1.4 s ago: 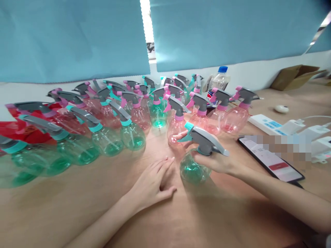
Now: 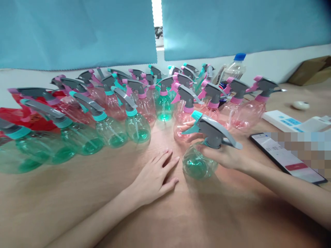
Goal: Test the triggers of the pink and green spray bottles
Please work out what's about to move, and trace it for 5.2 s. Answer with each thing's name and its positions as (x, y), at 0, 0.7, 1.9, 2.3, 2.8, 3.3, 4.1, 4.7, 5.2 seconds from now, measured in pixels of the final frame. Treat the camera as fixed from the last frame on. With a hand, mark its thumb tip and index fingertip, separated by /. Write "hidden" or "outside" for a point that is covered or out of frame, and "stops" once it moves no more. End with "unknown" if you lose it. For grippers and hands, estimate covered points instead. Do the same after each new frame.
right hand: (197, 145)/(181, 134) (197, 145)/(179, 130) (199, 147)/(185, 139) (201, 145)/(205, 147) (198, 144)/(189, 142) (196, 143)/(177, 124) (192, 143)/(176, 122) (196, 144)/(178, 122) (199, 145)/(183, 133)

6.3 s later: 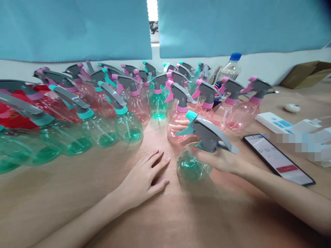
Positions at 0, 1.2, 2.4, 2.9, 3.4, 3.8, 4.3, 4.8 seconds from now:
right hand: (190, 148)/(170, 131) (186, 146)/(169, 125) (191, 148)/(172, 124) (193, 148)/(179, 135) unknown

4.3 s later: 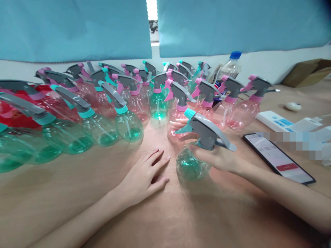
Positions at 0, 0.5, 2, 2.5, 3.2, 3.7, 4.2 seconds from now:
right hand: (189, 146)/(171, 121) (188, 146)/(172, 122) (191, 146)/(192, 142) (193, 147)/(173, 128) (179, 143)/(180, 142) (189, 161)/(193, 144) (192, 174)/(203, 150)

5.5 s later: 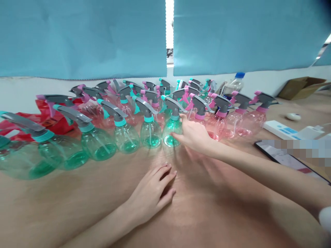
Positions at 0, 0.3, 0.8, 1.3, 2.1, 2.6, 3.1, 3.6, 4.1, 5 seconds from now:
pink spray bottle: (199, 118) (199, 118) (199, 118) (200, 124) (237, 161) (243, 169) (246, 154) (244, 150) (240, 149) (236, 151)
left hand: (173, 190)/(177, 174) (177, 180)/(181, 168) (181, 156)/(182, 148) (184, 156)/(185, 152) (237, 185)/(217, 149) (240, 196)/(220, 153) (203, 180)/(203, 156) (196, 178)/(199, 158) (198, 180)/(199, 166) (198, 181)/(199, 166)
right hand: (172, 133)/(181, 116) (175, 135)/(183, 116) (208, 126)/(211, 117) (194, 128)/(199, 117) (240, 167)/(232, 148) (235, 155)/(242, 155) (238, 151)/(240, 144) (239, 147)/(240, 144) (230, 145)/(212, 134) (222, 151)/(212, 140)

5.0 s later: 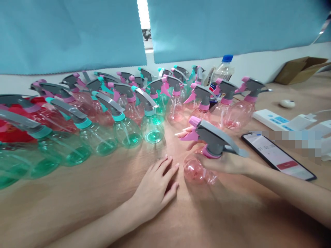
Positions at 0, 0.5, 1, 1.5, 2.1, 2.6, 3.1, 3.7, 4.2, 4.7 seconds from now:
right hand: (195, 155)/(182, 143) (197, 156)/(190, 154) (203, 153)/(194, 152) (202, 152)/(189, 149) (199, 154)/(181, 130) (197, 152)/(178, 138) (198, 153)/(182, 144) (202, 151)/(202, 147) (202, 151)/(184, 140) (199, 152)/(181, 121)

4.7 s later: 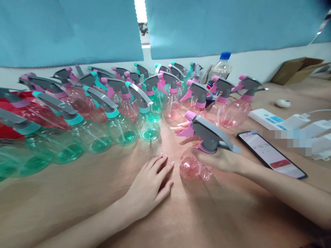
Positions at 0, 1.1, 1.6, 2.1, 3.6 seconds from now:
right hand: (193, 150)/(175, 119) (194, 151)/(176, 137) (196, 150)/(189, 148) (198, 150)/(192, 148) (196, 150)/(179, 137)

